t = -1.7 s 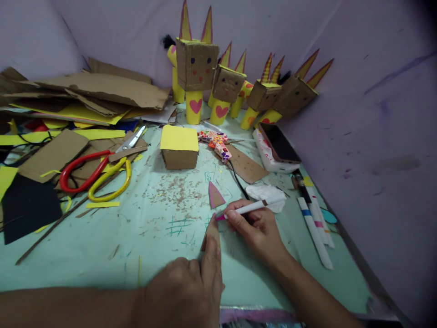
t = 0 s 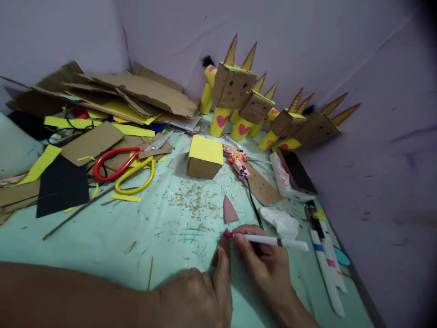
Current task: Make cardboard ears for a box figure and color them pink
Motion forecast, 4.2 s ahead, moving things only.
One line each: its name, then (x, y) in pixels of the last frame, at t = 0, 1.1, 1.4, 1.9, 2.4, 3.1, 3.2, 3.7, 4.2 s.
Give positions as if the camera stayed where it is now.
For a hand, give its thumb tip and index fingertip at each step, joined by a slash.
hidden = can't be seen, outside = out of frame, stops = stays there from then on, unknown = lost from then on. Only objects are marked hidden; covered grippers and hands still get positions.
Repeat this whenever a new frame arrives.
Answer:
white marker with pink tip: (266, 241) (267, 229) (256, 229) (256, 232) (256, 232) (256, 237) (258, 237) (259, 237) (257, 241)
left hand: (216, 293)/(227, 263) (224, 294)/(228, 263) (224, 290)/(228, 263) (226, 292)/(227, 264) (222, 291)/(229, 263) (220, 296)/(232, 277) (221, 295)/(232, 278) (222, 293)/(229, 272) (218, 298)/(232, 278)
right hand: (237, 235)/(232, 237) (244, 226)/(241, 230) (243, 226)/(239, 229) (242, 232)/(239, 240) (243, 231)/(239, 236) (243, 237)/(242, 247) (244, 237)/(244, 248) (244, 238)/(242, 247) (243, 240)/(241, 252)

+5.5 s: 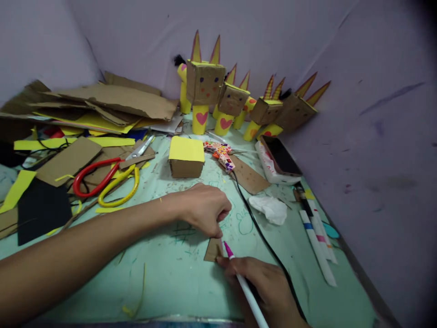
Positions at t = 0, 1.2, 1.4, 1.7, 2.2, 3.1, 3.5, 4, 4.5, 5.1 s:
white marker with pink tip: (244, 286) (256, 261) (255, 261) (254, 261) (252, 265) (251, 274) (252, 275) (253, 269) (252, 275) (266, 251)
right hand: (231, 286)/(224, 277) (223, 253)/(217, 246) (222, 252)/(216, 246) (223, 254)/(216, 252) (221, 258)/(214, 259) (220, 266)/(209, 263) (222, 266)/(211, 264) (222, 260)/(212, 251) (221, 266)/(211, 264) (236, 247)/(231, 251)

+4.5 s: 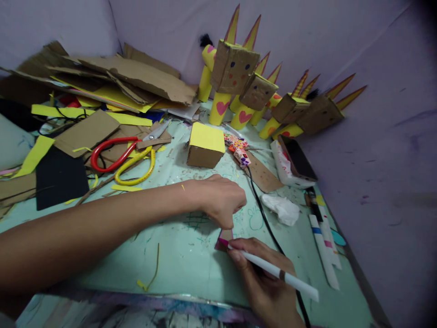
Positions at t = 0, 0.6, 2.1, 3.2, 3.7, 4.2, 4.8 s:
white marker with pink tip: (268, 268) (283, 248) (276, 237) stops
right hand: (235, 255)/(227, 252) (251, 240)/(245, 243) (250, 234)/(247, 240) (249, 241)/(246, 248) (251, 244)/(248, 254) (253, 242)/(251, 251) (251, 238)/(249, 244)

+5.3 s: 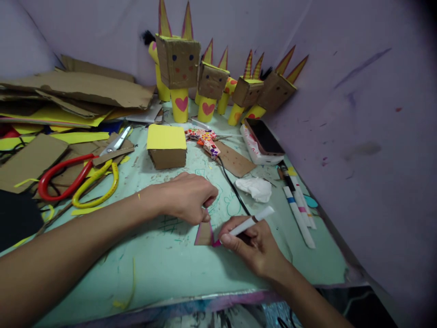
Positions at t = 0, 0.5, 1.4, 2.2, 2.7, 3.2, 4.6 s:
white marker with pink tip: (244, 226) (246, 224) (246, 220) (246, 226) (245, 226) (249, 200) (245, 201)
right hand: (220, 235)/(220, 241) (222, 233)/(222, 243) (222, 226)/(223, 236) (220, 232)/(219, 238) (220, 231)/(219, 238) (229, 200)/(226, 209) (222, 201)/(221, 208)

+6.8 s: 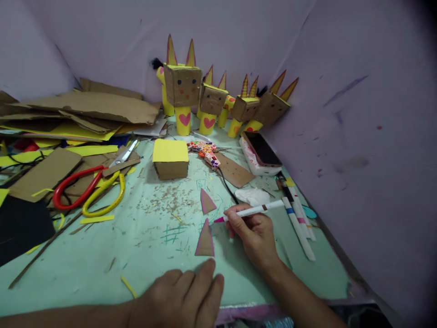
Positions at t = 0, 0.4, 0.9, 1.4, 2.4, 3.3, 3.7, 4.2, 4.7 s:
white marker with pink tip: (249, 212) (259, 223) (215, 207) (229, 194) (222, 210) (231, 206) (232, 207) (233, 207) (230, 210)
pink-edged cardboard ear: (206, 241) (206, 241) (206, 231) (204, 237) (188, 196) (197, 196) (198, 196) (197, 197) (194, 202)
pink-edged cardboard ear: (207, 202) (207, 202) (205, 201) (206, 199) (193, 193) (199, 194) (201, 194) (200, 195) (196, 200)
right hand: (229, 211)/(226, 220) (233, 208)/(228, 202) (207, 205)/(211, 191) (210, 200)/(214, 191) (194, 209)/(199, 199) (199, 201)/(206, 195) (200, 204)/(206, 198) (200, 208)/(208, 202) (199, 208)/(206, 204)

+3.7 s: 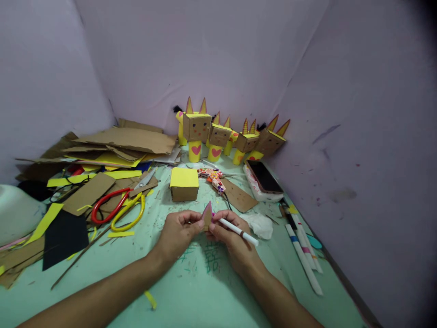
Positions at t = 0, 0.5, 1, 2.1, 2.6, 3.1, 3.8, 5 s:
pink-edged cardboard ear: (207, 218) (206, 219) (203, 223) (197, 220) (198, 222) (199, 221) (199, 220) (187, 225)
left hand: (210, 223)/(209, 224) (208, 227)/(206, 229) (204, 230)/(205, 229) (194, 223)/(193, 223) (196, 224)/(194, 223) (197, 223)/(194, 223) (198, 222)/(195, 222) (183, 211)/(183, 217)

